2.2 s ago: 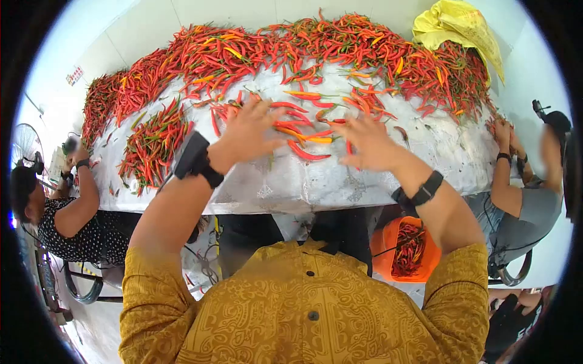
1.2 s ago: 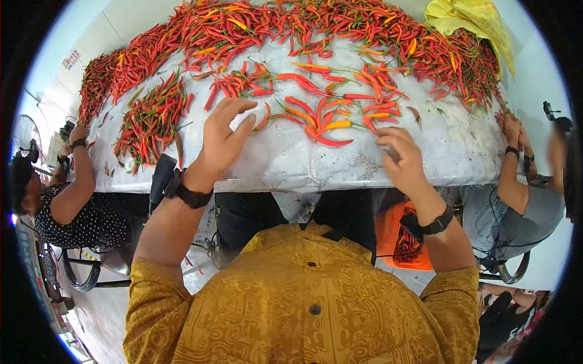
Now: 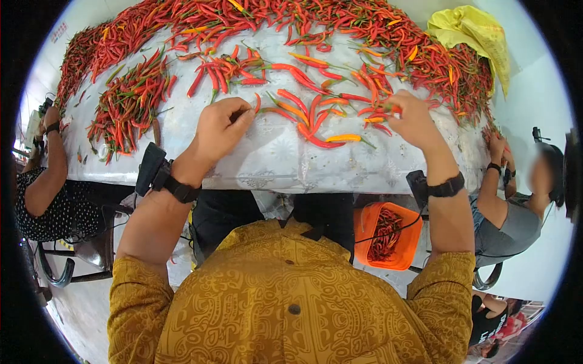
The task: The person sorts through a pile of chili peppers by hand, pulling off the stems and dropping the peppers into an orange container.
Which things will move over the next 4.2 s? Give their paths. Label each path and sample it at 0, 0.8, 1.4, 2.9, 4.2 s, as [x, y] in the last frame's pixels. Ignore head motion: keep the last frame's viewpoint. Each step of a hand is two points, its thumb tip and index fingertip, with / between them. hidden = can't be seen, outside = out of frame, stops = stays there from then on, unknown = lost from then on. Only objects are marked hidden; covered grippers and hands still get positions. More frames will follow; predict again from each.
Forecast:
handful of mixed chili peppers: [390, 108] [366, 71] [362, 72] [276, 60] [432, 147]
right hand: [392, 120]/[387, 110] [362, 82]/[368, 74] [361, 82]/[365, 77] [285, 69]/[288, 60] [427, 154]/[436, 150]

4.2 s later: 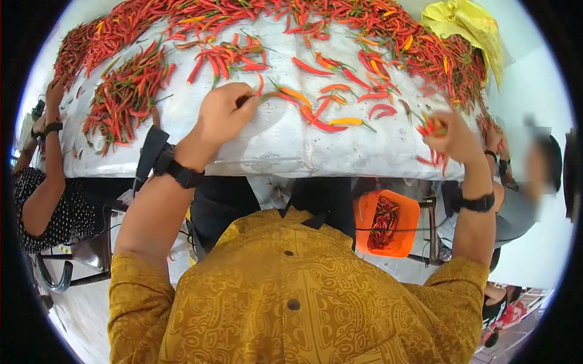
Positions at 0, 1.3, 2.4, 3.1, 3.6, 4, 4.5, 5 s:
bunch of red chili peppers: hidden [242, 103] [234, 54] [223, 46] [199, 39] [191, 62] [218, 72] [217, 66]
bunch of red and orange chili peppers: hidden [350, 118] [386, 89] [392, 89] [393, 88] [403, 85] [392, 115] [399, 118]
left hand: [254, 101]/[252, 97] [253, 100]/[256, 94] [233, 53]/[242, 54] [223, 48]/[227, 41] [205, 44]/[197, 42] [190, 68]/[188, 61] [203, 73]/[224, 64] [215, 75]/[216, 62]
right hand: [427, 136]/[435, 132] [361, 121]/[354, 111] [388, 98]/[382, 88] [393, 97]/[390, 86] [393, 94]/[392, 84] [393, 91]/[389, 81] [391, 100]/[380, 105] [405, 105]/[398, 106]

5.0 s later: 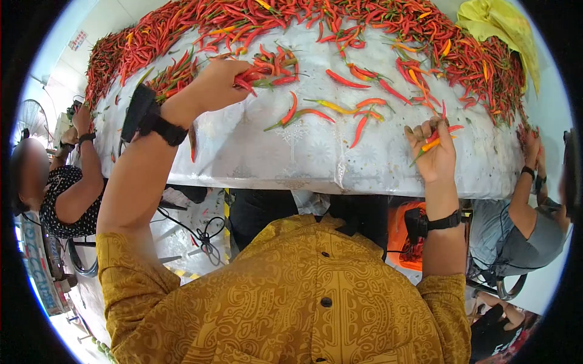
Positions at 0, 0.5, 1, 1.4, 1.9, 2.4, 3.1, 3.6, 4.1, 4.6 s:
bunch of red chili peppers: [249, 82] [286, 108] [247, 97] [234, 91] [266, 68] [242, 50] [257, 51] [251, 31] [264, 45] [247, 27]
bunch of red and orange chili peppers: [435, 137] [440, 133] [357, 133] [435, 132] [440, 133] [443, 137] stops
left hand: [246, 91]/[247, 78] [281, 124]/[274, 112] [259, 104]/[261, 100] [244, 80]/[250, 78] [262, 74]/[263, 57] [246, 58]/[244, 48] [258, 60]/[260, 49] [255, 45]/[252, 35] [266, 59]/[248, 52] [256, 41]/[256, 36]
right hand: [442, 122]/[435, 124] [423, 125]/[425, 119] [370, 130]/[363, 120] [427, 123]/[429, 113] [424, 125]/[426, 119] [431, 124]/[431, 116] stops

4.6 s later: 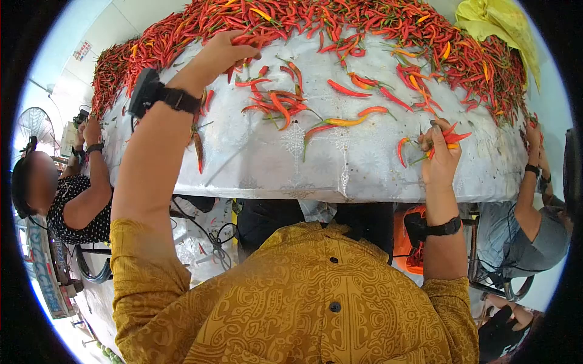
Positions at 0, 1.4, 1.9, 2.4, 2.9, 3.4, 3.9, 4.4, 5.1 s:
bunch of red chili peppers: [248, 41] [223, 71] [291, 96] [261, 63] [286, 104] [297, 110] [300, 114] stops
bunch of red and orange chili peppers: [448, 141] [455, 134] [432, 138] [429, 142] [396, 142] [424, 65] [415, 64] [403, 62] [411, 69]
left hand: [257, 54]/[257, 50] [224, 90]/[227, 73] [285, 98]/[291, 83] [275, 70]/[278, 57] [287, 89]/[297, 82] [304, 96]/[312, 92] [310, 114]/[316, 110] [308, 116]/[318, 114] [312, 120]/[319, 116]
right hand: [434, 128]/[433, 122] [434, 127]/[432, 120] [415, 142]/[414, 132] [422, 145]/[421, 135] [405, 145]/[398, 135] [420, 69]/[419, 59] [407, 73]/[410, 75] [404, 74]/[406, 64] [409, 80]/[416, 74]

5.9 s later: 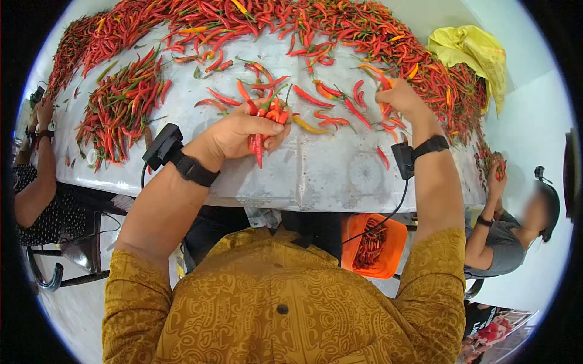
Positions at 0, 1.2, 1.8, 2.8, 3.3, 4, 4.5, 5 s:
bunch of red chili peppers: [266, 120] [268, 121] [268, 118] [267, 119] [267, 120] [295, 136] [360, 160] hidden
bunch of red and orange chili peppers: [384, 86] [408, 99] [395, 91] [394, 109] [383, 108] [355, 156] [369, 191] [421, 211]
left hand: [283, 124]/[284, 125] [282, 127]/[286, 125] [283, 124]/[284, 124] [282, 126]/[287, 119] [282, 126]/[288, 119] [308, 122]/[311, 116] [380, 176]/[365, 133] [381, 218]/[374, 158]
right hand: [377, 98]/[381, 98] [407, 111]/[410, 108] [391, 100]/[398, 96] [393, 123]/[392, 117] [382, 120]/[387, 111] [336, 146]/[335, 134] [341, 183]/[355, 156] [406, 213]/[415, 201]

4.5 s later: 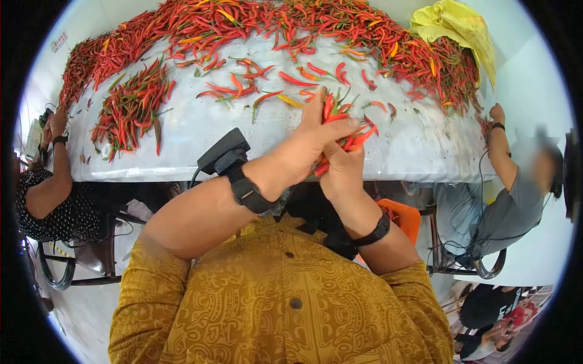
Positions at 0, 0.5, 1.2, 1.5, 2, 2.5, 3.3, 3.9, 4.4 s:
bunch of red and orange chili peppers: [351, 143] [415, 167] hidden hidden hidden hidden hidden hidden hidden
yellow chili pepper: [290, 101] [290, 101] [290, 101] [290, 101] [290, 101] [290, 101] [290, 101] [182, 123] hidden
loose cluster of red chili peppers: hidden hidden [302, 78] [302, 78] [248, 81] [199, 88] [165, 115] hidden hidden
left hand: [351, 118]/[338, 93] [368, 167]/[354, 117] [250, 124]/[260, 103] [253, 128]/[258, 108] [256, 132]/[261, 115] [266, 105]/[278, 92] [179, 84]/[179, 65] [241, 143]/[261, 129] [176, 112]/[182, 100]
right hand: [321, 135]/[333, 114] [400, 171]/[407, 158] [427, 156]/[443, 137] [380, 112]/[377, 79] [260, 92]/[245, 71] [288, 64]/[277, 45] [340, 109]/[334, 100] [218, 86]/[207, 73] [319, 80]/[309, 66]

